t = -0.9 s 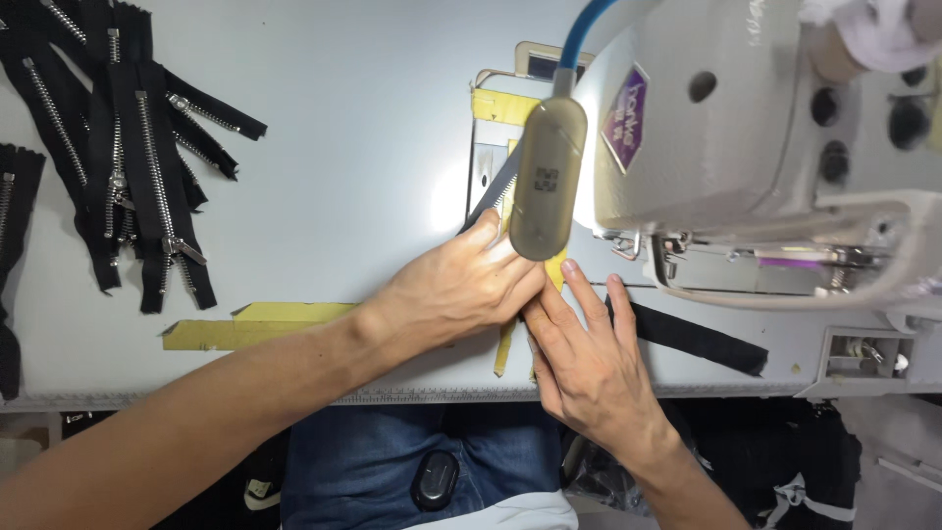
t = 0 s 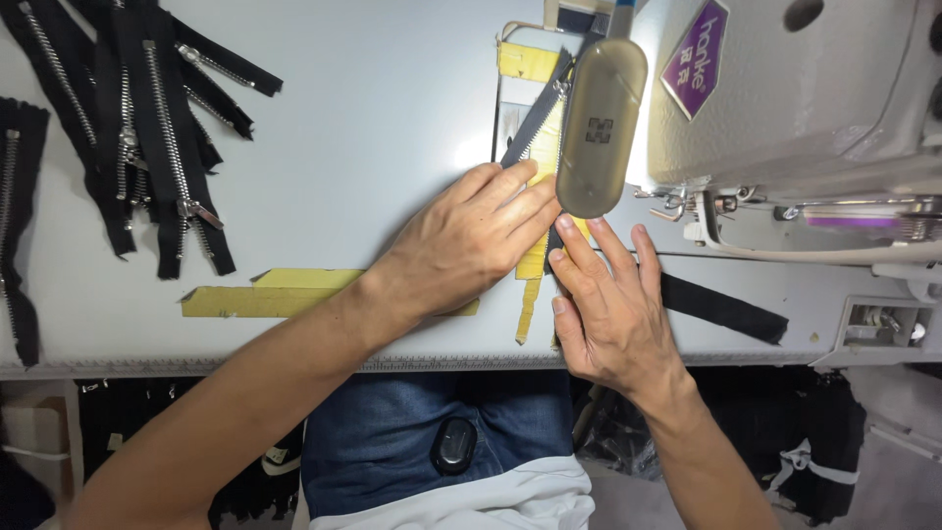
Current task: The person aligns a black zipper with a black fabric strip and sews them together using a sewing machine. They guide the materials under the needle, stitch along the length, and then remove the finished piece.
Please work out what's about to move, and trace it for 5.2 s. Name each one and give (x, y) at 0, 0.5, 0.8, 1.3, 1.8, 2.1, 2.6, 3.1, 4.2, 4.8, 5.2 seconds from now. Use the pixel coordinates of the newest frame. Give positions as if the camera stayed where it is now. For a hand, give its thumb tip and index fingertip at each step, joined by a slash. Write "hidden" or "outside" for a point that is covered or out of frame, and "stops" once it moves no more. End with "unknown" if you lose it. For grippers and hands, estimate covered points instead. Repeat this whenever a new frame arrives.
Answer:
black zipper with metal teeth: (545, 118) (546, 123) (547, 118) (551, 115) (544, 97) (552, 85) (545, 91) (544, 86) (547, 83) (543, 80) (546, 74)
left hand: (532, 216)/(562, 198) (542, 227)/(562, 210) (555, 220)/(556, 211) (545, 238)/(557, 219) (540, 213)/(559, 180) (522, 213)/(555, 187) (519, 209)/(553, 188) (517, 210)/(549, 197) (539, 221)/(565, 209) (549, 220)/(561, 215) (547, 213)/(546, 211)
right hand: (557, 296)/(553, 257) (576, 292)/(585, 249) (571, 299)/(566, 257) (566, 297)/(565, 255) (561, 264)/(562, 215) (556, 264)/(565, 211) (550, 262)/(556, 213) (608, 251)/(608, 212) (572, 271)/(562, 233) (572, 281)/(561, 250) (567, 283)/(558, 246)

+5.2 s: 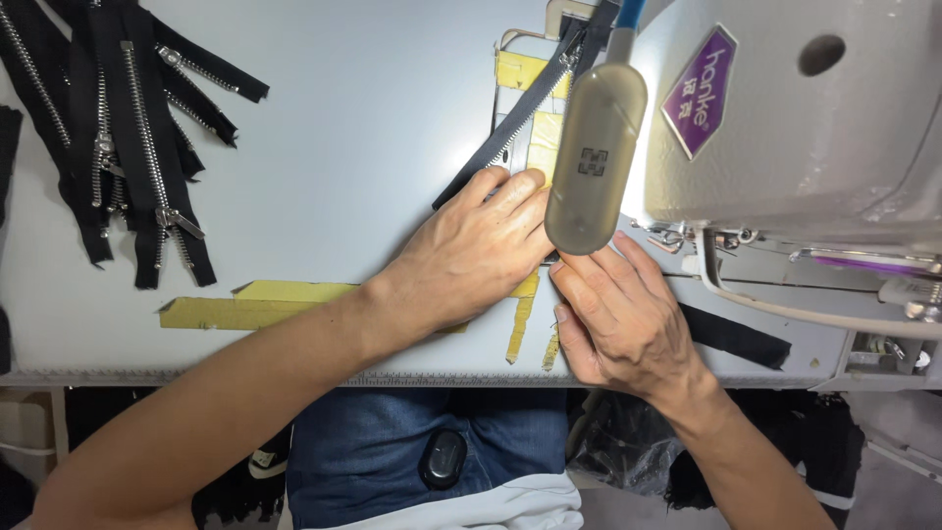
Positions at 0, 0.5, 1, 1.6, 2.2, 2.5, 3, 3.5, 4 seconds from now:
black zipper with metal teeth: (545, 88) (551, 73) (541, 91) (535, 88) (543, 53) (558, 40) (539, 63) (543, 79) (545, 54)
left hand: (541, 232)/(540, 230) (539, 230)/(551, 223) (531, 226)/(551, 219) (534, 208)/(552, 182) (529, 214)/(554, 188) (524, 211)/(562, 193) (527, 211)/(551, 196) (536, 206)/(557, 178) (528, 206)/(549, 168)
right hand: (559, 306)/(552, 268) (559, 293)/(558, 253) (560, 290)/(554, 246) (566, 267)/(564, 224) (562, 262)/(571, 227) (553, 264)/(561, 229) (566, 257)/(573, 236) (567, 248)/(565, 214) (564, 252)/(555, 213)

